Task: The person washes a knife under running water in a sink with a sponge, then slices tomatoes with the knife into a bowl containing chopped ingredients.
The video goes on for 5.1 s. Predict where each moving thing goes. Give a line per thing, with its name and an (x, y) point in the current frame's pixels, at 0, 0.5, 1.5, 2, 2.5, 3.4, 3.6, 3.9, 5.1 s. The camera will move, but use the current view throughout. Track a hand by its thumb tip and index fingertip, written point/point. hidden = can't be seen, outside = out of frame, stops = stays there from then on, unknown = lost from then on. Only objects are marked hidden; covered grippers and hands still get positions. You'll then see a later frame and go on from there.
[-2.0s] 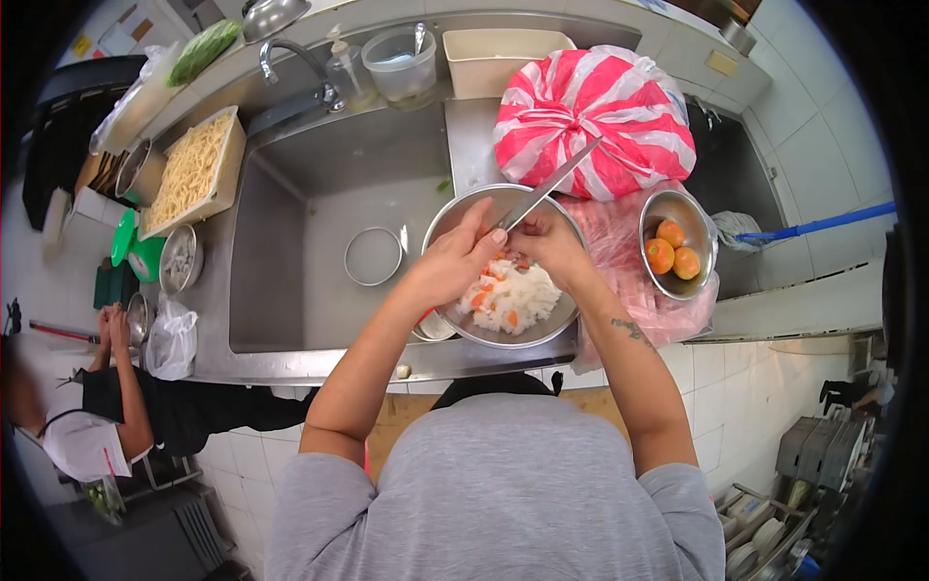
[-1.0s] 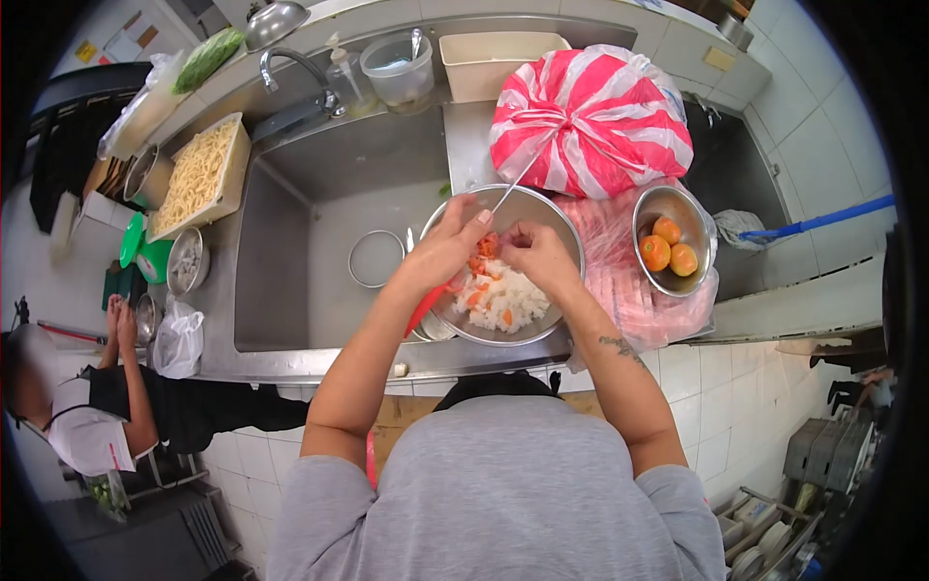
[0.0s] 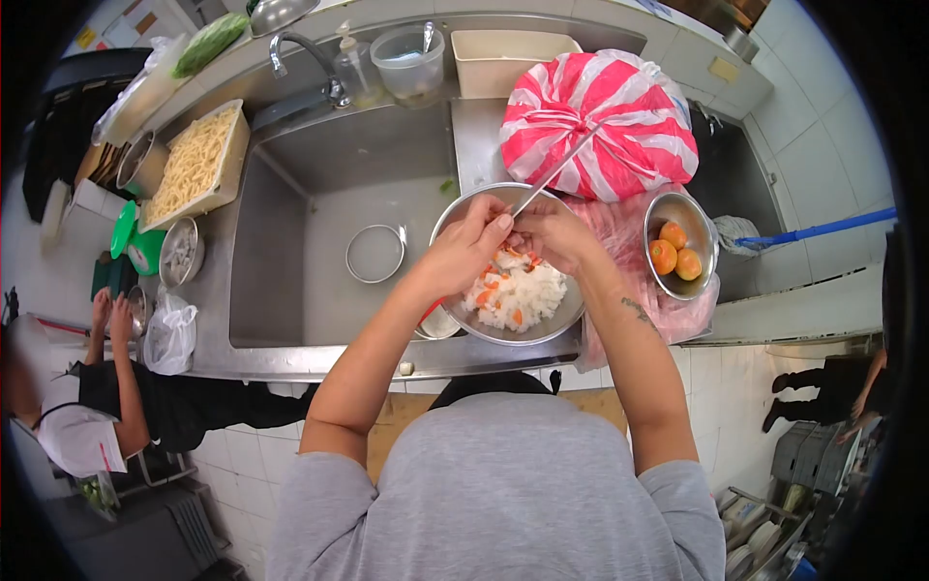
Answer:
red-handled kitchen knife: (515, 214) (493, 207) (516, 227) (508, 219) (525, 220) (517, 225) (516, 225) (530, 215) (527, 225)
orange-red tomato: (672, 234) (672, 234) (672, 234) (675, 225) (577, 217) (501, 224) (503, 223) (513, 224) (546, 238)
left hand: (507, 216)/(506, 205) (490, 207)/(485, 215) (508, 231)/(508, 245) (498, 223)/(500, 239) (508, 230)/(520, 226) (500, 246)/(481, 211) (504, 229)/(493, 214) (526, 212)/(513, 221) (525, 228)/(507, 218)
right hand: (509, 219)/(500, 220) (470, 282)/(459, 277) (547, 276)/(528, 264) (663, 236)/(674, 227) (604, 216)/(582, 197) (515, 235)/(517, 220) (515, 241)/(518, 224) (524, 246)/(527, 228) (551, 244)/(546, 230)

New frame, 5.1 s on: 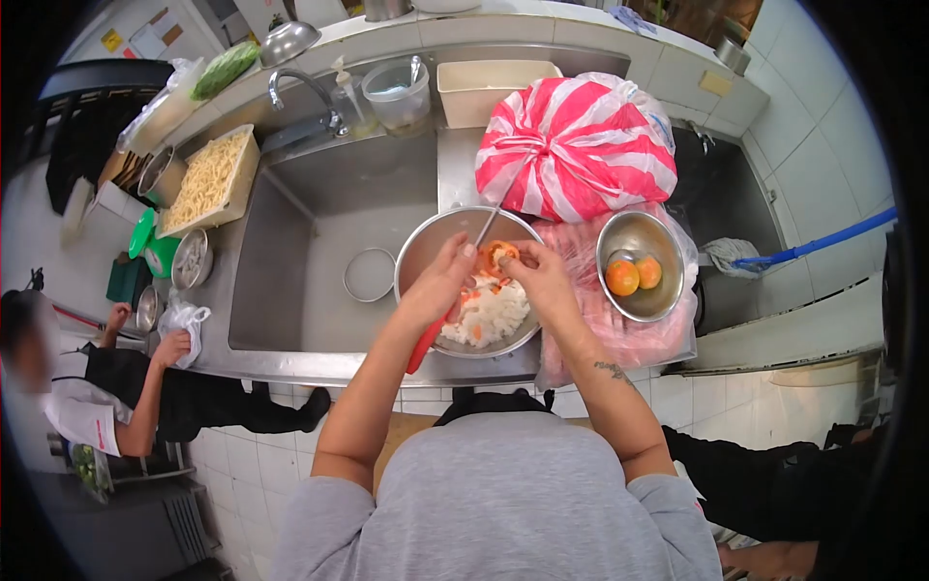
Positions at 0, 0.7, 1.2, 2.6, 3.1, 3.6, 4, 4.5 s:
red-handled kitchen knife: (478, 244) (479, 264) (482, 258) (471, 249) (472, 260) (478, 237) (470, 229) (468, 246)
orange-red tomato: (499, 257) (476, 249) (471, 251) (460, 253) (463, 251) (467, 238) (461, 243) (452, 249)
left hand: (470, 247)/(464, 239) (468, 277)/(457, 251) (470, 269)/(461, 247) (465, 259)/(451, 249) (457, 272)/(448, 246) (464, 251)/(456, 228) (462, 241)/(459, 236) (453, 260)/(450, 249)
right hand: (503, 262)/(502, 250) (489, 253)/(488, 245) (484, 259)/(480, 248) (471, 260)/(458, 258) (474, 262)/(465, 258) (479, 248)/(470, 248) (469, 258)/(459, 254) (463, 261)/(456, 261)

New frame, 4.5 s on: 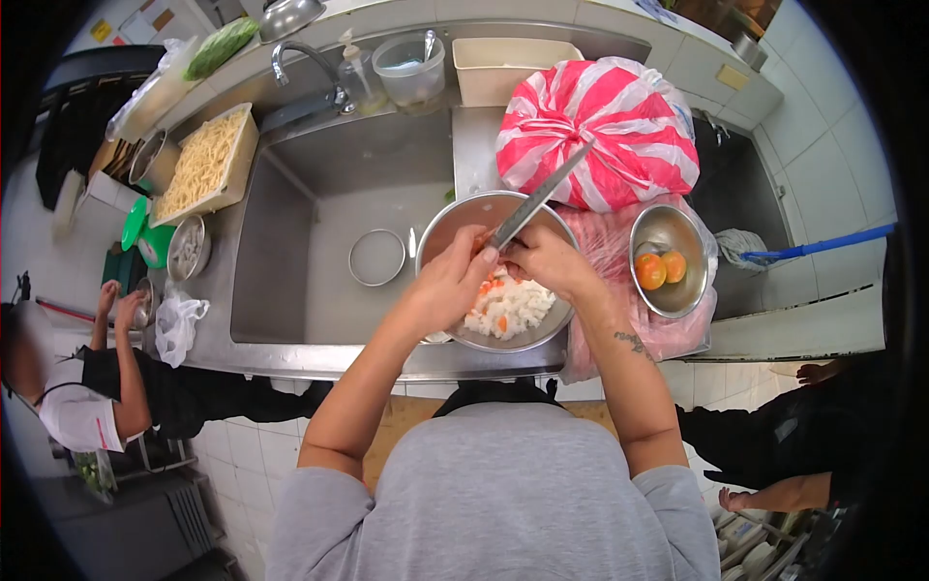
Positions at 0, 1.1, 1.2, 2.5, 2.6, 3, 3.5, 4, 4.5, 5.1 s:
red-handled kitchen knife: (502, 237) (514, 244) (511, 239) (506, 252) (511, 254) (504, 239) (505, 252) (493, 222) (505, 243) (473, 248)
orange-red tomato: (486, 240) (499, 239) (500, 239) (509, 250) (505, 241) (488, 248) (491, 244) (480, 227) (493, 241) (476, 263)
left hand: (488, 252)/(481, 238) (503, 258)/(494, 236) (501, 252)/(494, 234) (495, 258)/(485, 245) (502, 269)/(493, 243) (494, 254)/(486, 239) (489, 267)/(483, 247) (483, 236)/(474, 216) (495, 255)/(490, 234) (463, 251)/(472, 254)
right hand: (496, 252)/(487, 251) (508, 249)/(495, 246) (507, 255)/(495, 253) (520, 251)/(503, 244) (519, 242)/(502, 239) (500, 244)/(483, 242) (508, 246)/(491, 238) (499, 235)/(487, 237) (505, 238)/(493, 239) (476, 269)/(478, 259)

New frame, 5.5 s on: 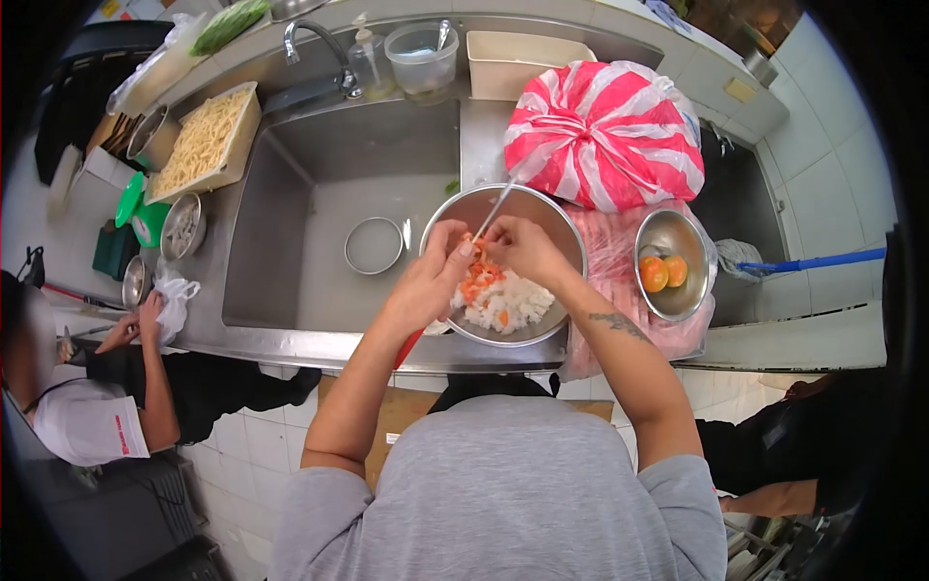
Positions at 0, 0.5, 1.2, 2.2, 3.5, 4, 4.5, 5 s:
red-handled kitchen knife: (476, 238) (495, 218) (506, 224) (488, 228) (511, 238) (513, 243) (516, 250) (497, 228)
orange-red tomato: (480, 245) (493, 221) (491, 230) (484, 221) (504, 229) (499, 238) (494, 248) hidden
left hand: (468, 246)/(463, 241) (488, 222)/(484, 230) (494, 237)/(487, 226) (472, 237)/(471, 218) (502, 251)/(493, 220) (506, 261)/(486, 244) (504, 264)/(490, 244) (481, 238)/(470, 227)
right hand: (486, 250)/(489, 245) (504, 237)/(496, 231) (497, 229)/(489, 231) (491, 222)/(483, 224) (508, 240)/(496, 238) (501, 253)/(490, 245) stops

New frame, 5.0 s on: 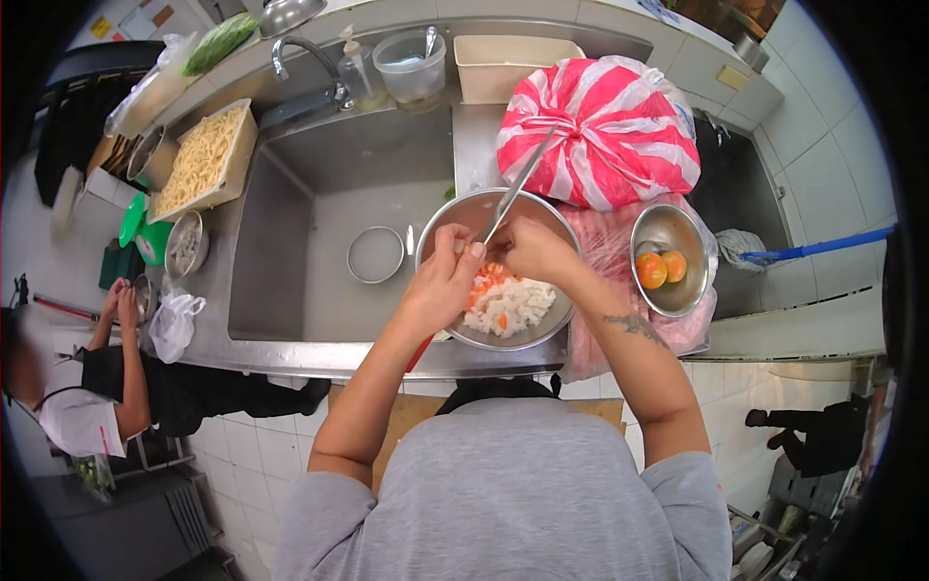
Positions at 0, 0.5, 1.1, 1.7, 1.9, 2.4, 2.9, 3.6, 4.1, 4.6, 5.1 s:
red-handled kitchen knife: (489, 234) (481, 240) (479, 230) (480, 224) (478, 235) (475, 235) (502, 247) (495, 249) (469, 252) (479, 247) (471, 243)
left hand: (473, 245)/(462, 234) (468, 257)/(460, 234) (471, 234)/(464, 238) (471, 232)/(464, 238) (467, 237)/(464, 245) (464, 246)/(478, 244) (492, 262)/(480, 227) (486, 268)/(467, 230) (452, 246)/(469, 232) (464, 241)/(478, 235) (460, 236)/(474, 232)
right hand: (503, 257)/(486, 253) (491, 255)/(488, 248) (500, 242)/(494, 244) (487, 264)/(485, 262) (520, 243)/(525, 230) (506, 239)/(501, 235) (511, 225)/(497, 220) (496, 231)/(480, 226) (500, 235)/(476, 212) (494, 245)/(467, 228) (487, 250)/(468, 240)

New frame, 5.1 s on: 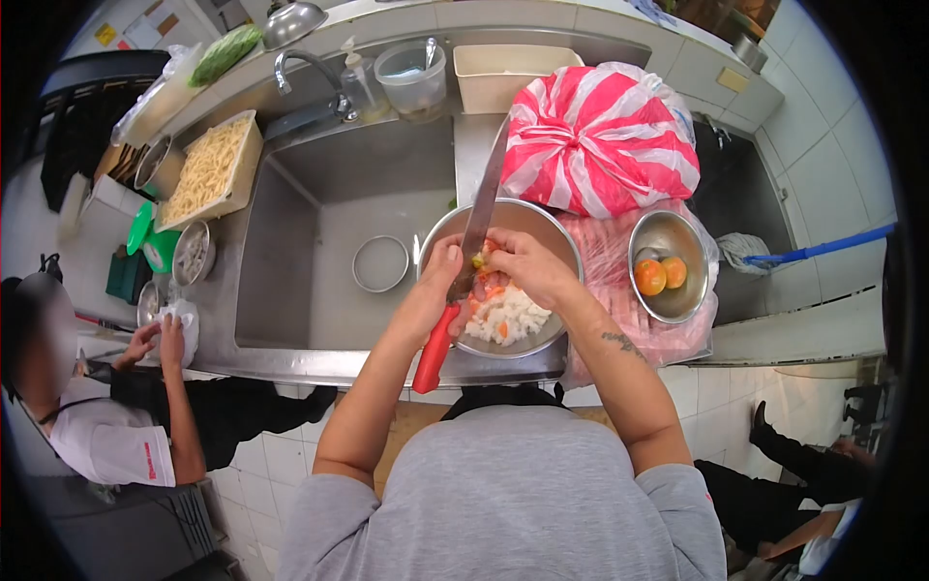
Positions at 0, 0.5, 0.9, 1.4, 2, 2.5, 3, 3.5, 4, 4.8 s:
red-handled kitchen knife: (469, 253) (369, 218) (368, 235) (406, 232) (510, 257) (514, 264) (483, 254) (505, 253) (502, 255) (506, 267)
orange-red tomato: (486, 254) (494, 214) (492, 228) (501, 230) (500, 249) (501, 258) (505, 262) (518, 265) (518, 260) (498, 254)
left hand: (458, 246)/(473, 242) (380, 229)/(375, 229) (377, 239)/(367, 236) (407, 244)/(397, 228) (502, 272)/(485, 254) (502, 275)/(486, 268) (471, 243)/(498, 276) (503, 264)/(482, 275) (492, 266)/(479, 245) (501, 281)/(482, 249)
right hand: (485, 260)/(467, 250) (495, 222)/(482, 202) (490, 228)/(481, 217) (506, 227)/(495, 220) (510, 251)/(494, 246) (510, 259)/(494, 251) (494, 276)/(492, 269) (491, 279)/(490, 275) (516, 260)/(509, 245) (508, 264)/(500, 243)

